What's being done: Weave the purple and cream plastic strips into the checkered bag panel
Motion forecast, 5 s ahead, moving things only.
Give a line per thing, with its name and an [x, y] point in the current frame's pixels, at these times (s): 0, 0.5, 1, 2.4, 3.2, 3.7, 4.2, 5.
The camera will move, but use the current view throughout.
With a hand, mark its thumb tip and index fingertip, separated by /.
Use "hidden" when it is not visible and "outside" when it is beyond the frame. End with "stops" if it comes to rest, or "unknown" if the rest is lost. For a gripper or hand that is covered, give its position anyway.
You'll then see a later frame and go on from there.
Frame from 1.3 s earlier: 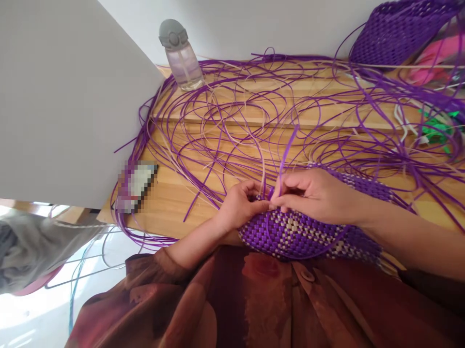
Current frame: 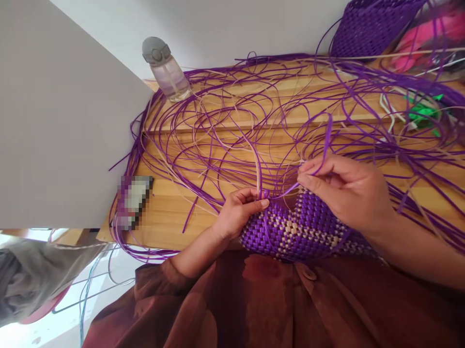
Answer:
purple and cream checkered woven panel: [309, 224] [311, 217] [310, 211] [311, 211] [309, 211] [306, 223] [305, 217] [308, 208]
purple plastic strip: [309, 176] [279, 200] [286, 201] [279, 202] [278, 208] [269, 185] [278, 200] [270, 193]
right hand: [299, 175]/[308, 181] [280, 202]/[276, 201] [278, 203]/[278, 204] [281, 210]/[281, 207] [300, 224]/[296, 234] [275, 189]/[276, 197] [290, 205]/[291, 208] [277, 230]/[281, 237]

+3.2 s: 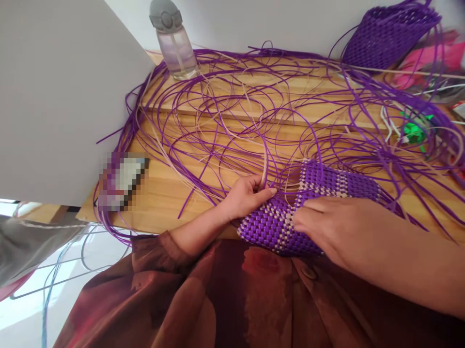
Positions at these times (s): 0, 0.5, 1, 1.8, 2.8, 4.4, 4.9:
purple and cream checkered woven panel: [312, 206] [308, 217] [309, 211] [313, 203] [313, 214] [313, 211] [311, 211]
purple plastic strip: [285, 200] [274, 177] [283, 193] [277, 185] [267, 179] hidden hidden
right hand: [307, 216]/[300, 226] [280, 182]/[280, 190] [296, 198]/[295, 202] [285, 220]/[287, 227] [275, 189]/[275, 184] unknown

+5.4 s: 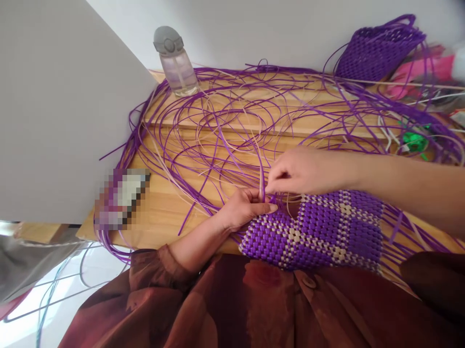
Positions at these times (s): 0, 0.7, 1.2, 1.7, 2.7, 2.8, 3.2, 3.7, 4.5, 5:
purple and cream checkered woven panel: [314, 226] [310, 225] [310, 227] [311, 225] [310, 229] [310, 229] [313, 216] [314, 215] [313, 217] [313, 229]
purple plastic strip: [263, 182] [249, 193] [250, 194] [269, 202] [258, 190] [259, 191] [272, 208] [277, 225] stops
cream plastic strip: [261, 179] [262, 157] [257, 162] [252, 176] [258, 176] [258, 176] [250, 179] [251, 180] [265, 184] [263, 181]
left hand: [281, 208]/[273, 208] [276, 201]/[274, 195] [275, 203]/[269, 197] [273, 205]/[262, 207] [275, 208]/[266, 203] [275, 209]/[265, 204] [276, 208]/[262, 207] [275, 210]/[262, 208] [277, 211]/[269, 209] [277, 209]/[268, 210]
right hand: [263, 184]/[266, 185] [258, 196]/[260, 201] [256, 196]/[255, 198] [272, 206]/[270, 204] [274, 207]/[274, 208] [273, 207]/[273, 207] [281, 231]/[279, 228] [279, 243]/[288, 252] [275, 236]/[282, 245] [278, 199]/[276, 203]

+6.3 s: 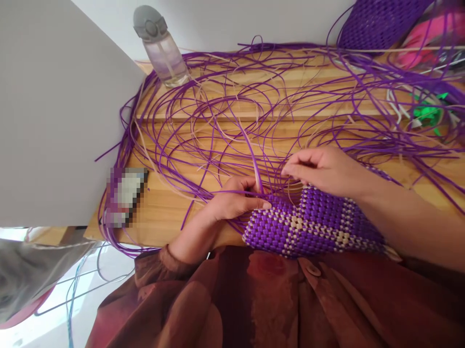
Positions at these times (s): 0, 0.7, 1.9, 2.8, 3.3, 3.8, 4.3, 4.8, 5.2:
purple plastic strip: [257, 174] [269, 183] [263, 185] [265, 193] [279, 195] [271, 191] [272, 190] [272, 191] [268, 193]
left hand: [274, 207]/[265, 200] [264, 180]/[264, 198] [271, 212]/[263, 202] [271, 207]/[266, 199] [270, 206]/[265, 208] [274, 207]/[267, 203] [281, 207]/[272, 205] [279, 209]/[269, 207] [283, 211]/[271, 208]
right hand: [282, 169]/[285, 177] [272, 190]/[273, 191] [267, 194]/[271, 193] [279, 204]/[271, 206] [289, 195]/[289, 204] [269, 198]/[271, 196] [270, 185]/[267, 186] [271, 189]/[269, 190] [268, 191]/[264, 191]

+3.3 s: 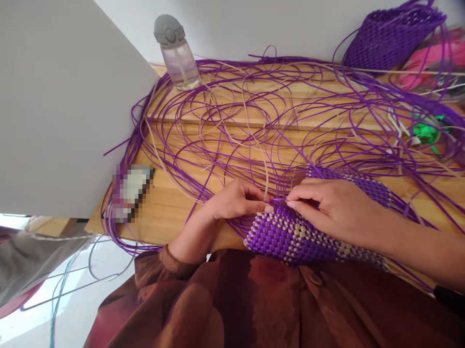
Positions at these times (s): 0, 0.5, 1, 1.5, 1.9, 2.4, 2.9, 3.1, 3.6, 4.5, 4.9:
purple plastic strip: [282, 200] [275, 196] [275, 195] [276, 196] [271, 197] [277, 198] [274, 194] [271, 195] [244, 157] [286, 182] [271, 182]
left hand: [273, 211]/[267, 213] [277, 212]/[269, 208] [284, 212]/[274, 210] [282, 214]/[271, 212] [285, 216]/[273, 212] [286, 213]/[271, 212] [286, 214]/[268, 211] [282, 210]/[264, 211] [277, 208]/[268, 184] [284, 209]/[268, 203] [280, 207]/[263, 202]
right hand: [291, 201]/[290, 210] [273, 202]/[274, 201] [274, 190]/[271, 191] [275, 193]/[272, 194] [272, 196]/[268, 195] [277, 196]/[276, 197] [276, 187]/[273, 190] [271, 188]/[269, 192] [269, 197]/[269, 194] [282, 181]/[288, 182] [276, 203]/[276, 208]

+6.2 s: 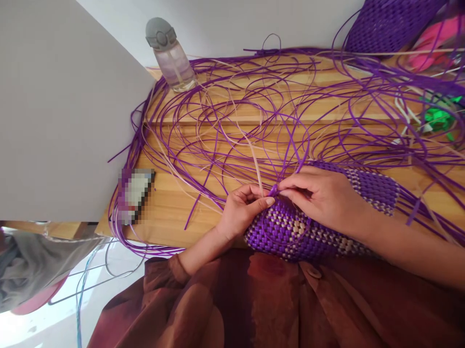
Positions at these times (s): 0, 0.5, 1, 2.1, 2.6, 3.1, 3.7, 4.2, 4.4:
purple and cream checkered woven panel: [318, 218] [318, 214] [320, 211] [318, 209] [318, 208] [318, 213] [315, 221] [316, 210] [317, 210]
purple plastic strip: [283, 182] [274, 192] [287, 200] [280, 198] [286, 198] [280, 190] [273, 182] [284, 209] [284, 225]
cream plastic strip: [259, 174] [264, 171] [268, 170] [270, 171] [267, 171] stops
right hand: [285, 190]/[277, 189] [283, 194]/[278, 201] [278, 205]/[279, 203] [282, 203]/[282, 205] [289, 238]/[286, 231] unknown

